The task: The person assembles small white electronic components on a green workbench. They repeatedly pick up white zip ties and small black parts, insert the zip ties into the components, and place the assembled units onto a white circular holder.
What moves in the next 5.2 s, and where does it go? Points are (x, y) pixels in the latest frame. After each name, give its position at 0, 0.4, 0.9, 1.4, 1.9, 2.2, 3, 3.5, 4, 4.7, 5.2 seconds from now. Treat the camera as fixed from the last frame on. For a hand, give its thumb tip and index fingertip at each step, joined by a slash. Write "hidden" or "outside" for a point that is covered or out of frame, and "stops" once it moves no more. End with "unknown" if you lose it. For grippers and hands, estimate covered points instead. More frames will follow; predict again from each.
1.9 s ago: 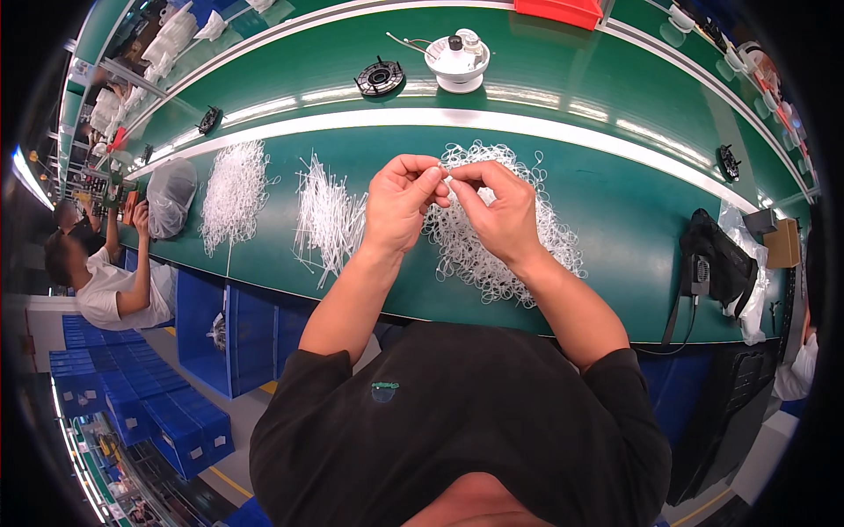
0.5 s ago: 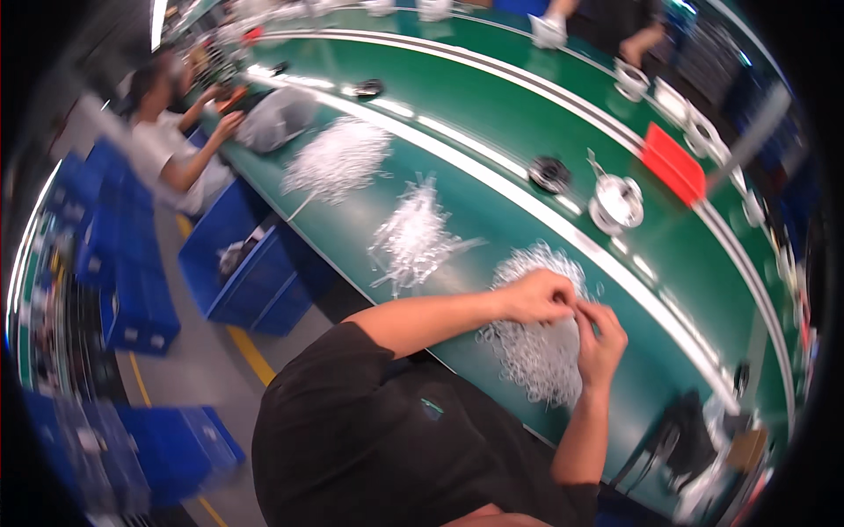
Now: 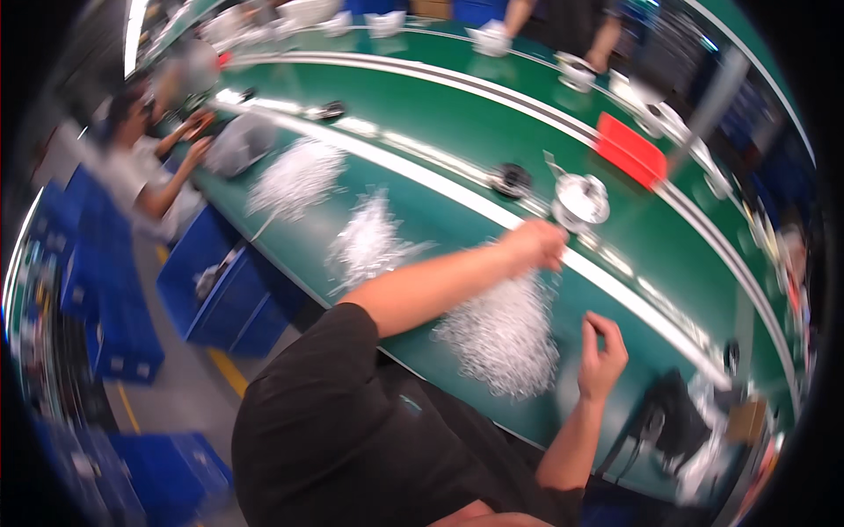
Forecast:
white round device housing with wires: (580, 203) (588, 208) (622, 293) (610, 366) (618, 368) (619, 369) (623, 369) (619, 368) (612, 361) (675, 279) (656, 278)
white zip tie: (562, 250) hidden hidden hidden (618, 288) (623, 299) (614, 331) (609, 332) (612, 330) hidden hidden
left hand: (563, 238)/(562, 241) (579, 203)/(569, 213) (605, 267)/(599, 270) (601, 332)/(595, 326) (615, 285)/(617, 282) (619, 300)/(622, 293) (610, 331)/(608, 325) (605, 333)/(603, 324) (604, 317)/(601, 309) (485, 255)/(483, 242) (521, 284)/(523, 268)
right hand: (590, 327)/(592, 320) (608, 344)/(612, 336) (660, 326)/(656, 321) (621, 327)/(618, 322) (628, 322)/(621, 318) (626, 321)/(619, 318) (638, 317)/(630, 320) (611, 343)/(615, 336) (623, 344)/(626, 341) (692, 289)/(685, 294) (500, 403)/(531, 356)

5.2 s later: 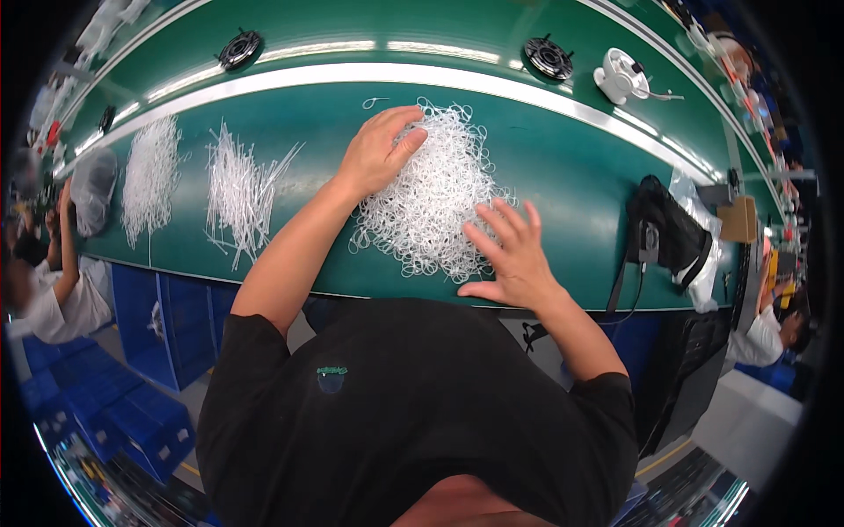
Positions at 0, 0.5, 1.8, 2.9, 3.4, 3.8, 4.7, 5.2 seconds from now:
pile of looped white zip ties: (433, 194) (430, 191) (416, 189) stops
white zip tie: hidden hidden hidden (343, 175) (342, 173) (355, 165) (363, 170) hidden
left hand: (424, 137)/(420, 117) (335, 112)/(336, 94) (277, 144)/(273, 144) (334, 164)/(334, 157) (326, 155)/(321, 151) (351, 168)/(350, 161) (360, 179)/(361, 172) (288, 154)/(281, 156)
right hand: (467, 283)/(476, 216) (471, 258)/(484, 188) (550, 169)/(560, 152) (355, 192)/(356, 186) (357, 179)/(357, 169) (362, 167)/(367, 159) (366, 179)/(375, 166) (427, 157)/(434, 147)

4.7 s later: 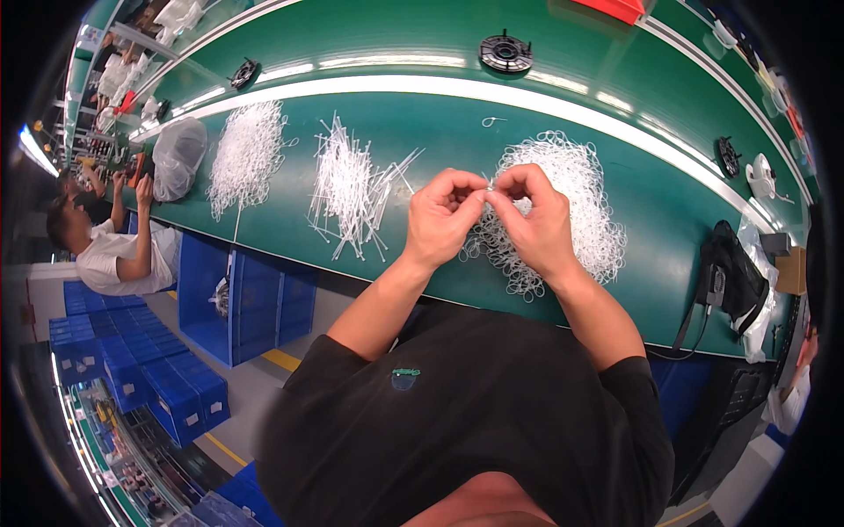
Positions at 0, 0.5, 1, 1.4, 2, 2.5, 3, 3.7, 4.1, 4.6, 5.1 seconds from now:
white zip tie: hidden hidden hidden (462, 181) (490, 180) (482, 188) (492, 200) hidden hidden hidden hidden
white zip tie: hidden hidden hidden hidden hidden hidden hidden hidden (411, 158) (482, 192) (480, 191)
left hand: (482, 194)/(483, 187) (403, 158)/(395, 159) (401, 147)/(395, 150) (446, 150)/(450, 155) (477, 183)/(479, 175) (470, 181)/(473, 174) (486, 203)/(487, 201) (393, 164)/(385, 165) (400, 143)/(398, 145) (468, 186)/(469, 180) (466, 186)/(470, 182)
right hand: (492, 195)/(502, 184) (546, 182)/(554, 174) (538, 188)/(544, 178) (473, 204)/(478, 188) (500, 185)/(506, 174) (495, 194)/(496, 186) (497, 202)/(503, 196) (532, 193)/(536, 183) (504, 198)/(511, 180) (495, 200)/(500, 184) (494, 198)/(494, 195)

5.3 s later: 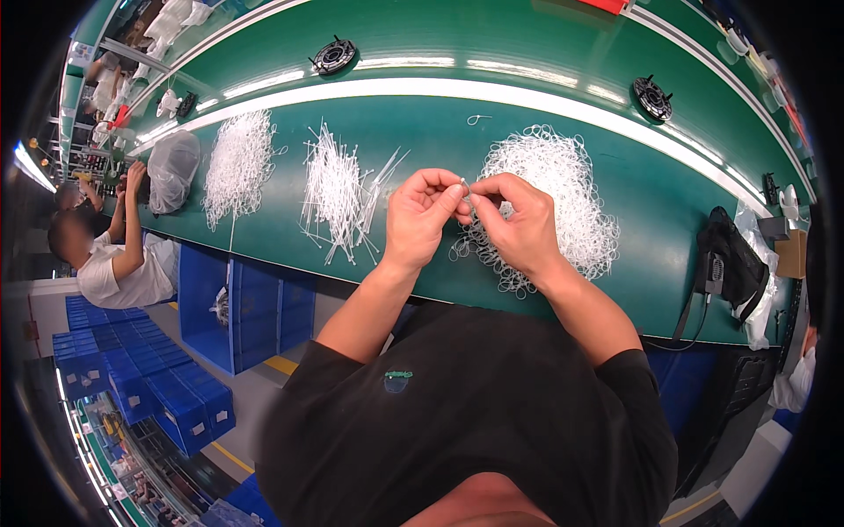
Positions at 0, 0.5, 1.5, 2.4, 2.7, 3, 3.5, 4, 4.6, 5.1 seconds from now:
left hand: (457, 188)/(459, 181) (462, 197)/(461, 189) (365, 144)/(361, 142) (456, 192)/(455, 185) (452, 186)/(450, 179) (453, 187)/(452, 183) (458, 195)/(457, 189) (465, 200)/(466, 192) (382, 162)/(375, 162) (376, 130)/(370, 131)
right hand: (479, 196)/(480, 192) (490, 191)/(494, 187) (500, 190)/(504, 181) (475, 188)/(479, 176) (473, 194)/(473, 189) (473, 194)/(473, 190) (472, 194)/(474, 187) (476, 197)/(483, 188) (513, 190)/(521, 187) (492, 192)/(498, 183)

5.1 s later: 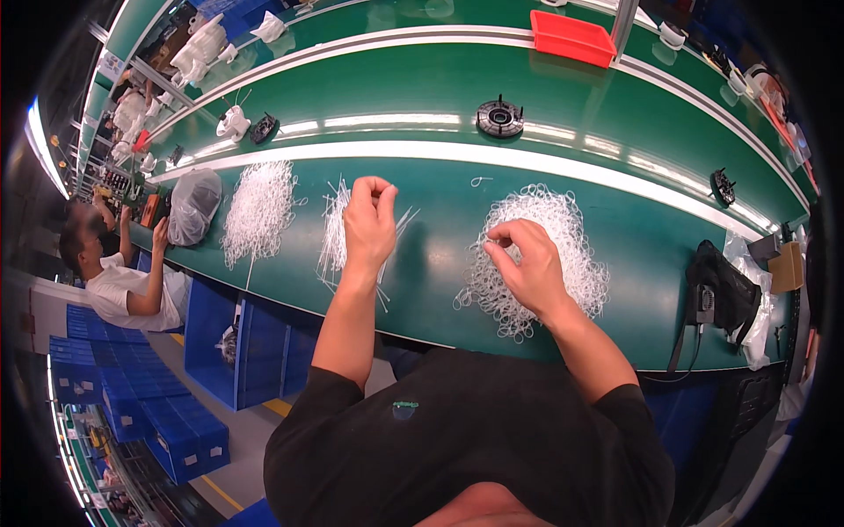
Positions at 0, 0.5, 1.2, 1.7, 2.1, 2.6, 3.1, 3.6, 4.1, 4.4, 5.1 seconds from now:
white zip tie: hidden hidden hidden hidden hidden hidden (441, 238) (470, 236) (467, 241) stops
left hand: (391, 190)/(385, 190) (444, 229)/(443, 224) (462, 239)/(461, 233) (471, 251)/(471, 245) (404, 225)/(399, 225) (384, 224)/(379, 223) (422, 212)/(426, 213) (461, 239)/(463, 233) stops
right hand: (491, 247)/(497, 239) (466, 258)/(471, 244) (479, 246)/(481, 243) (481, 248)/(482, 242) (517, 231)/(520, 223) (529, 229)/(532, 217) (460, 256)/(463, 241) (479, 236)/(480, 228) (476, 240)/(476, 236) (477, 242)/(477, 238) (476, 246)/(481, 240)

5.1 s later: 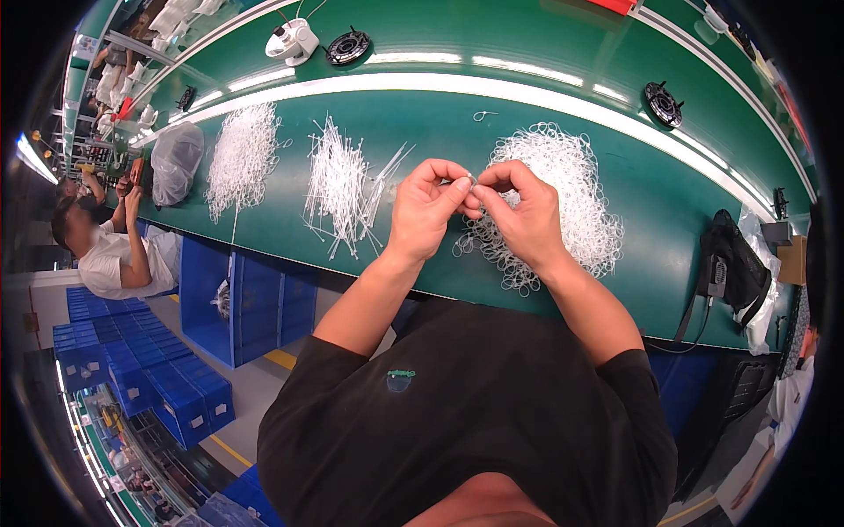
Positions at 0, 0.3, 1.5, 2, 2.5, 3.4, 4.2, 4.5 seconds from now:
white zip tie: hidden hidden (370, 132) (417, 144) (487, 167) (488, 182) hidden hidden
left hand: (464, 180)/(465, 174) (468, 188)/(471, 183) (365, 127)/(357, 129) (381, 102)/(377, 105) (470, 169)/(471, 162) (482, 184)/(484, 179) (358, 145)/(355, 146) (360, 134)/(356, 137)
right hand: (480, 188)/(486, 181) (480, 189)/(491, 182) (516, 184)/(520, 178) (512, 181)/(518, 168) (496, 171)/(501, 161) (493, 180)/(496, 176) (563, 178)/(568, 173) (556, 179)/(561, 174)

